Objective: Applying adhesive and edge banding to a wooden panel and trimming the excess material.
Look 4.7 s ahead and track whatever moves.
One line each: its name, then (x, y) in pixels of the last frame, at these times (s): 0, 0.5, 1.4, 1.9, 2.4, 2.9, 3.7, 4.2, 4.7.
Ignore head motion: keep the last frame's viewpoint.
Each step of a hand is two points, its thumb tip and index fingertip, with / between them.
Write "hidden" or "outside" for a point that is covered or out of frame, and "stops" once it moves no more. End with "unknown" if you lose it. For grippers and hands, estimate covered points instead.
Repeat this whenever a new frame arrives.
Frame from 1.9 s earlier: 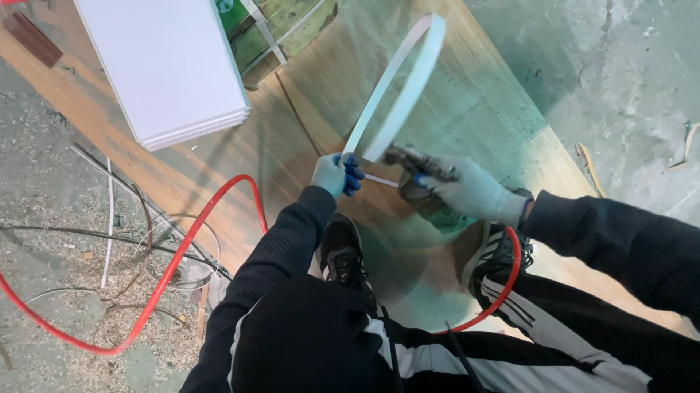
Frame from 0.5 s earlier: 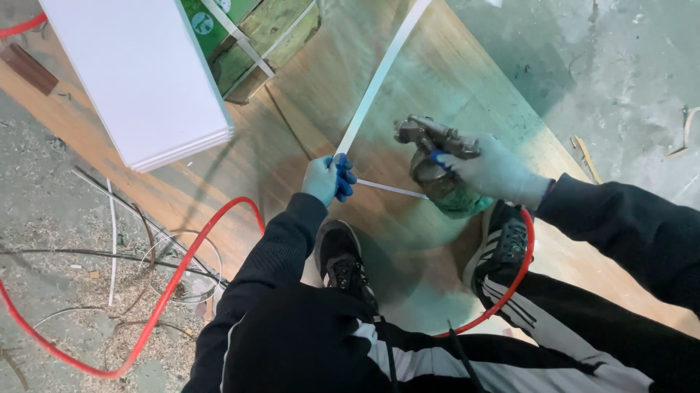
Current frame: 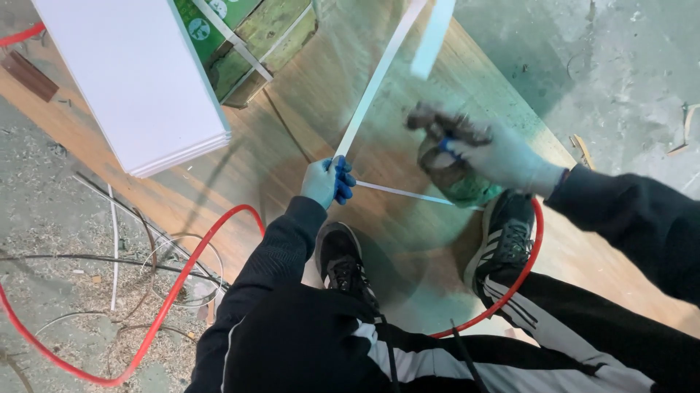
white edge banding strip: (402, 31) (387, 59) (393, 48) (389, 53) (386, 57) (379, 72) (367, 86) (356, 99) (347, 109)
metal glue spray gun: (452, 153) (467, 131) (484, 103) (489, 113) (491, 114) (496, 104) (505, 82) (504, 75) (495, 89)
red air hose: (523, 275) (527, 269) (536, 261) (547, 257) (551, 256) (551, 255) (548, 250) stops
left hand: (344, 157)/(349, 170) (344, 156)/(350, 172) (332, 165)/(344, 182) (325, 169)/(337, 186) (315, 180)/(327, 198) (308, 196)/(320, 216) (289, 217)/(303, 237) (277, 234)/(291, 256) (263, 249)/(278, 263)
right hand: (443, 154)/(440, 126) (453, 128)/(456, 114) (481, 90)/(478, 96) (487, 100)/(485, 108) (494, 99)/(490, 102) (494, 88)/(490, 92) (504, 66)/(502, 70) (506, 57)/(505, 60) (499, 66)/(497, 72)

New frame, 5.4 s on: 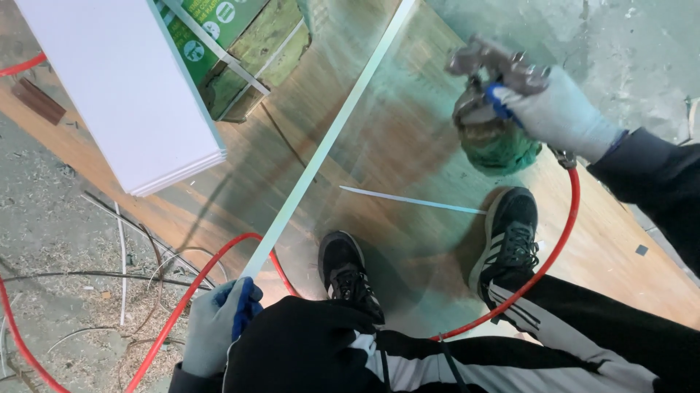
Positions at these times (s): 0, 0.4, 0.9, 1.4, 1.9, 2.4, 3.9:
white edge banding strip: (332, 133) (328, 138) (327, 141) (298, 191) (284, 177) (289, 160) hidden
metal glue spray gun: (493, 106) (500, 93) (509, 77) (508, 74) (584, 49) (614, 81) (573, 76)
red air hose: (551, 260) (550, 258) (541, 253) (537, 254) (516, 231) (512, 223) hidden
left hand: (246, 277)/(261, 293) (236, 284)/(252, 301) (226, 292)/(245, 310) (222, 298)/(240, 319) (195, 299)/(221, 322) (194, 276)/(223, 308) unknown
right hand: (493, 79)/(486, 46) (508, 67)/(508, 66) (510, 54)/(513, 52) (516, 52)/(511, 58) (624, 15)/(622, 22) (628, 92)/(649, 81) unknown

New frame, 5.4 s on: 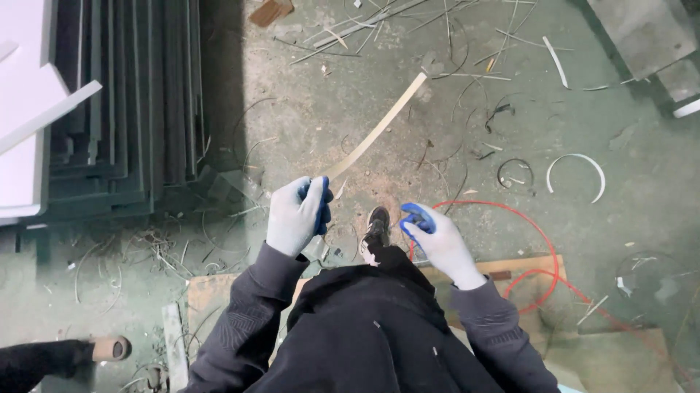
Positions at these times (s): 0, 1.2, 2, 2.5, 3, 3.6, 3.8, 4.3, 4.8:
white edge banding strip: (377, 131) (550, 200) (526, 267) (515, 256) (507, 257) (494, 241) (491, 239) (484, 236) (485, 243)
narrow white wooden panel: (453, 365) (453, 365) (475, 370) (473, 371) (477, 373) (486, 378) (486, 377) (476, 375) (478, 378)
left hand: (322, 176)/(327, 200) (512, 130)/(492, 134) (503, 220)/(486, 227) (488, 212)/(472, 219) (478, 211)/(465, 219) (460, 205)/(447, 215) (454, 201)/(441, 211) stops
right hand: (401, 223)/(399, 206) (440, 313)/(433, 325) (449, 331)/(449, 376) (444, 336)/(446, 384) (447, 362)/(443, 367) (454, 381)/(436, 373) (459, 383)/(439, 370) (455, 382)/(434, 370) (459, 388)/(438, 375)

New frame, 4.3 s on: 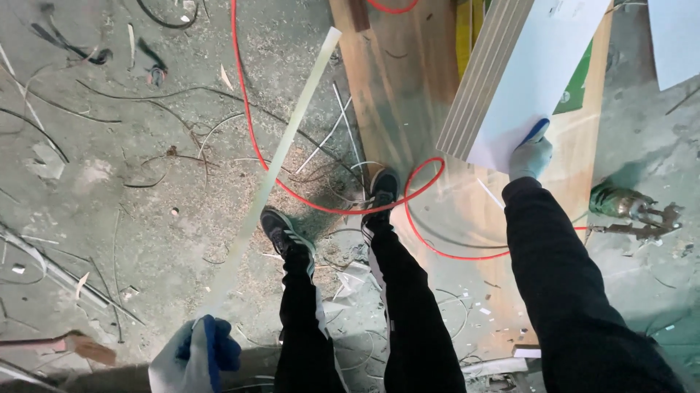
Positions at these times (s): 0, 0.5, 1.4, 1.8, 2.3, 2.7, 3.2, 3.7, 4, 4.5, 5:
white edge banding strip: (273, 169) (288, 159) (125, 235) outside outside outside outside outside outside outside outside
narrow white wooden panel: (538, 68) (545, 70) (549, 8) (219, 146) outside outside outside outside outside outside outside
left hand: (204, 319)/(231, 333) (214, 307)/(241, 317) outside outside outside outside outside outside outside outside outside
right hand: (547, 119)/(522, 137) (560, 118)/(532, 138) (589, 164)/(573, 180) (322, 256)/(338, 237) outside outside outside outside outside outside outside

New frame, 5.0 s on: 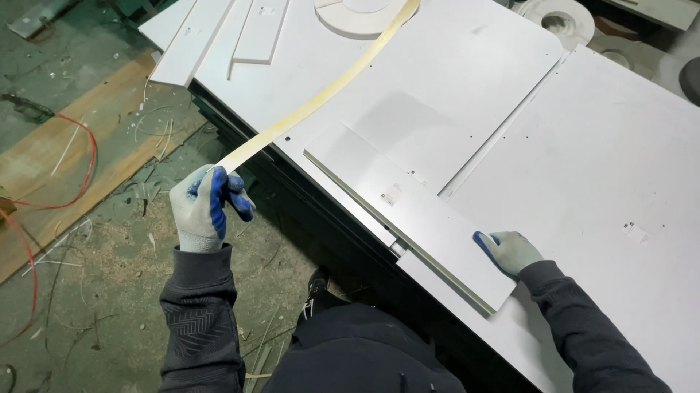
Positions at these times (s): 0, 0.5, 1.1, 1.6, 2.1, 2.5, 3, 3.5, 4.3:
white edge banding strip: (326, 94) (371, 88) (395, 138) (416, 156) (443, 161) (402, 164) (411, 147) (391, 96) (405, 86)
narrow white wooden panel: (407, 213) (392, 198) stops
left hand: (225, 165)/(241, 184) (223, 140)/(233, 165) (267, 128)/(264, 150) (258, 114)/(253, 135) (260, 123)/(253, 152) (247, 125)/(242, 157) (222, 113)/(217, 145) (232, 111)/(243, 142) (331, 132)/(345, 166)
right hand: (476, 235)/(489, 257) (517, 184)/(544, 159) (509, 243)/(523, 243) (615, 220)/(662, 200) unknown

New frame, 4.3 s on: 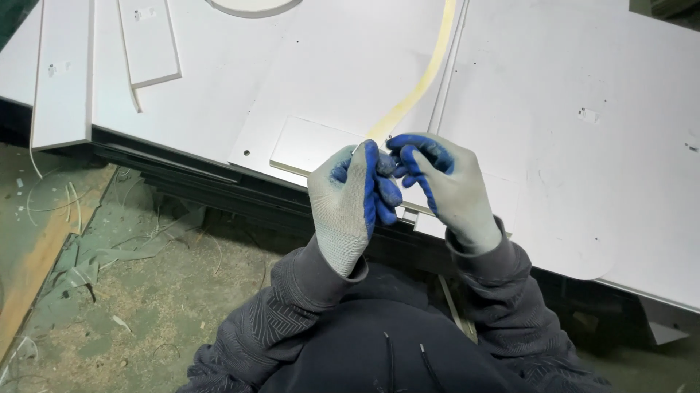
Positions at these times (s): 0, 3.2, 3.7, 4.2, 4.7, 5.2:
white edge banding strip: (437, 60) (298, 100) (354, 183) (356, 223) (350, 171) (228, 130)
right hand: (407, 143)/(396, 143) (556, 138)/(571, 137) (600, 248)/(599, 249) (569, 253)/(579, 242) (523, 203)/(532, 191) (390, 133)/(388, 127)

